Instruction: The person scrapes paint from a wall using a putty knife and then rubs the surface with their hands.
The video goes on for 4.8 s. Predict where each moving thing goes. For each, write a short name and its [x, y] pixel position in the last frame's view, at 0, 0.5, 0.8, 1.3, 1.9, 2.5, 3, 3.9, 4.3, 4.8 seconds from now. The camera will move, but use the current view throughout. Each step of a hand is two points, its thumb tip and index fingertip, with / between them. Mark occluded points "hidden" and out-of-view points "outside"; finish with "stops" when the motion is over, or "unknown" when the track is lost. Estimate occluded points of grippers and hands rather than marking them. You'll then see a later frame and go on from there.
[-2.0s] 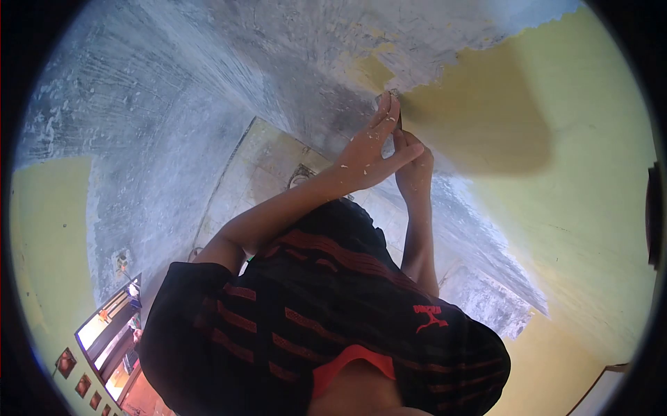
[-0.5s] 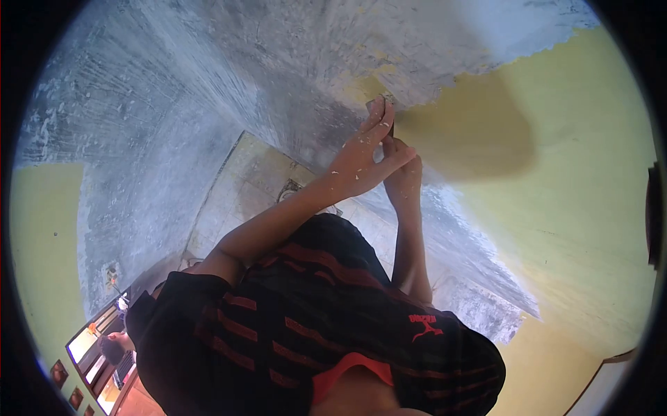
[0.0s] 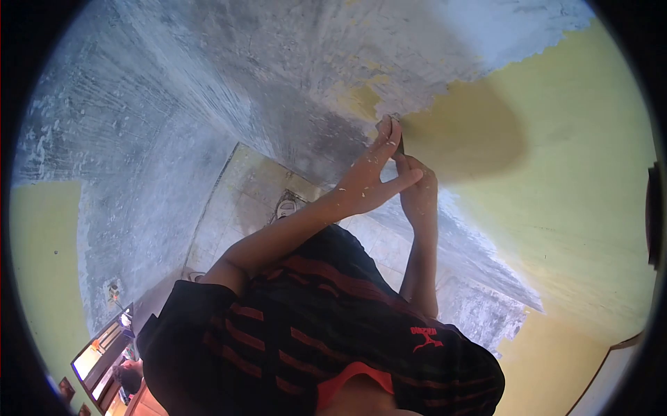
metal putty knife: [401, 146] [388, 133] [395, 138] [395, 136] [393, 135] [392, 139] [378, 132] [374, 122] [368, 117] [381, 129]
left hand: [413, 176]/[389, 120] [408, 162]/[380, 110] [410, 172]/[385, 114] [412, 176]/[382, 114] [406, 177]/[381, 116] [404, 185]/[384, 121] [394, 176]/[376, 113] [396, 167]/[374, 107] [386, 151]/[359, 94] [394, 169]/[374, 112]
right hand: [400, 156]/[395, 154] [390, 148]/[387, 150] [393, 151]/[389, 151] [399, 152]/[396, 152] [395, 146]/[392, 139] [394, 155]/[393, 156] [375, 143]/[368, 147] [373, 133]/[370, 141] [366, 129]/[363, 134] [378, 138]/[377, 148]

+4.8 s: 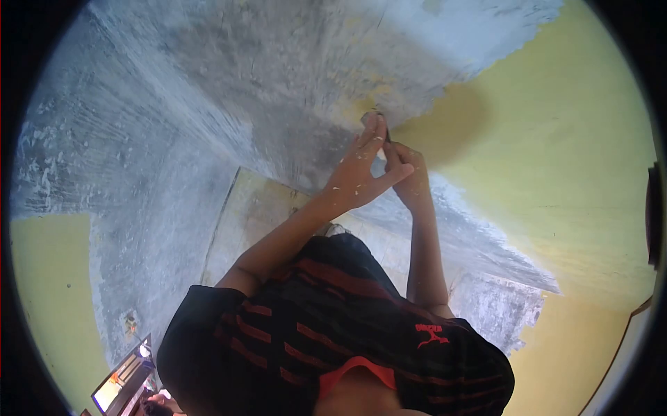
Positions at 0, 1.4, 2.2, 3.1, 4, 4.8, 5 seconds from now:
metal putty knife: [387, 135] [387, 135] [380, 134] [384, 133] [368, 114] [381, 114] [382, 99]
left hand: [404, 170]/[378, 121] [400, 157]/[376, 118] [397, 159]/[370, 115] [400, 165]/[372, 113] [399, 153]/[368, 94] [406, 165]/[386, 103] [414, 153]/[391, 84]
right hand: [385, 144]/[385, 154] [384, 147]/[378, 151] [380, 144]/[374, 147] [381, 142]/[376, 147] [374, 127]/[366, 143] [378, 133]/[367, 130] [374, 122]/[364, 120]

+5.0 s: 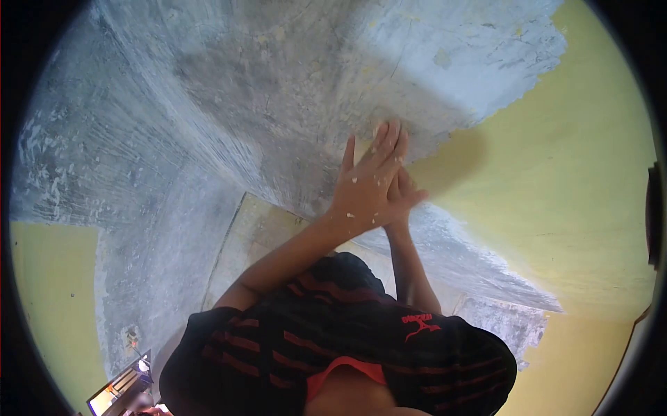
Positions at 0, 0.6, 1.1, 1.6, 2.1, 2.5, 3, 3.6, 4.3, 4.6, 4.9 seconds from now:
metal putty knife: [392, 144] [385, 148] [389, 140] [376, 151] [380, 142] [380, 147] [385, 147] [394, 177] [380, 164] [385, 167] [388, 178]
left hand: [420, 196]/[401, 130] [412, 203]/[398, 144] [408, 202]/[397, 141] [398, 207]/[386, 147] [402, 205]/[391, 142] [404, 207]/[392, 145] [412, 205]/[394, 144] [412, 202]/[392, 153] [400, 192]/[372, 143] [402, 197]/[376, 148] [405, 205]/[383, 159]
right hand: [384, 166]/[374, 162] [372, 175]/[361, 171] [362, 168]/[355, 160] [364, 173]/[359, 163] [371, 167]/[360, 164] [370, 172]/[359, 170] [379, 170]/[368, 165] [388, 196]/[384, 185] [385, 182]/[381, 179] [388, 187]/[385, 186] [389, 191]/[384, 190]

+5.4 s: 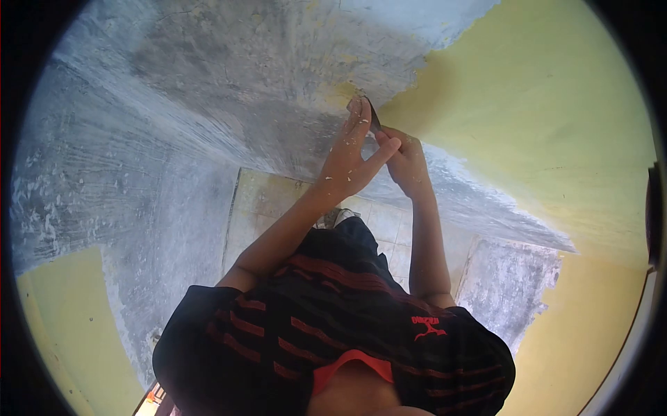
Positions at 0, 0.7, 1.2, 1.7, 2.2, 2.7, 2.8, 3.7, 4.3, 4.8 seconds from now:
metal putty knife: [373, 121] [353, 112] [370, 123] [372, 120] [371, 118] [360, 113] [359, 115] [359, 112] [366, 115] [372, 120]
left hand: [393, 145]/[359, 101] [382, 134]/[344, 94] [388, 145]/[358, 106] unknown

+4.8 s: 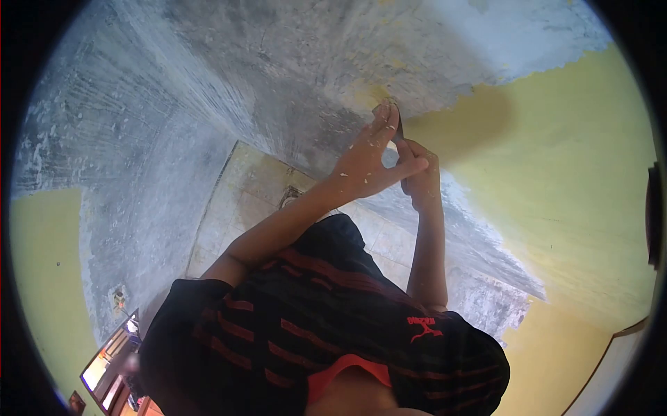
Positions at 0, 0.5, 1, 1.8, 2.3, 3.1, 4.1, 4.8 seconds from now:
metal putty knife: [398, 130] [388, 124] [388, 118] [380, 124] [371, 154] [352, 158] [376, 146] [387, 145]
left hand: [416, 160]/[386, 106] [411, 161]/[378, 101] [414, 167]/[380, 104] [398, 157]/[375, 100] [352, 175]/[357, 148] [357, 140]/[331, 103] [353, 136]/[348, 122] [392, 169]/[390, 131]
right hand: [397, 142]/[394, 151] [387, 137]/[381, 148] [392, 131]/[386, 146] [392, 135]/[376, 148] [382, 161]/[366, 174] [361, 173]/[347, 182] [376, 166]/[371, 166] [381, 159]/[383, 152]

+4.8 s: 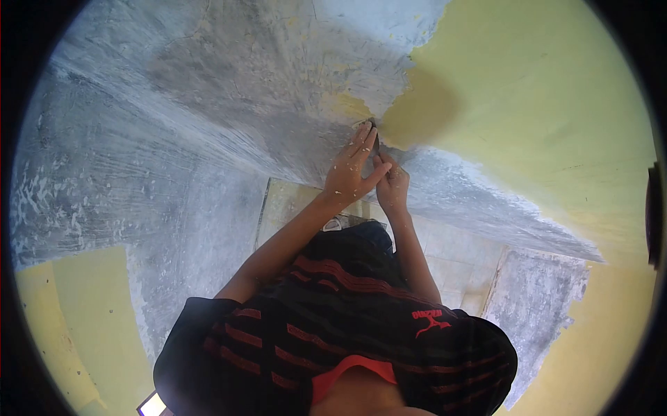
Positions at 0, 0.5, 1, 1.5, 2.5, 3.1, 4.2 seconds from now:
metal putty knife: [376, 145] [382, 144] [382, 136] [385, 139] [383, 133] [372, 130] [378, 129]
left hand: [386, 166]/[372, 130] [395, 172]/[377, 129] [398, 165]/[371, 122] [399, 170]/[379, 126] [405, 165]/[377, 120] [400, 159]/[365, 115] [399, 166]/[369, 116]
right hand: [376, 160]/[378, 153] [383, 159]/[385, 155] [389, 154]/[392, 152] [387, 158]/[391, 160] [388, 150]/[393, 154] [377, 145]/[378, 137] [385, 143]/[387, 140]

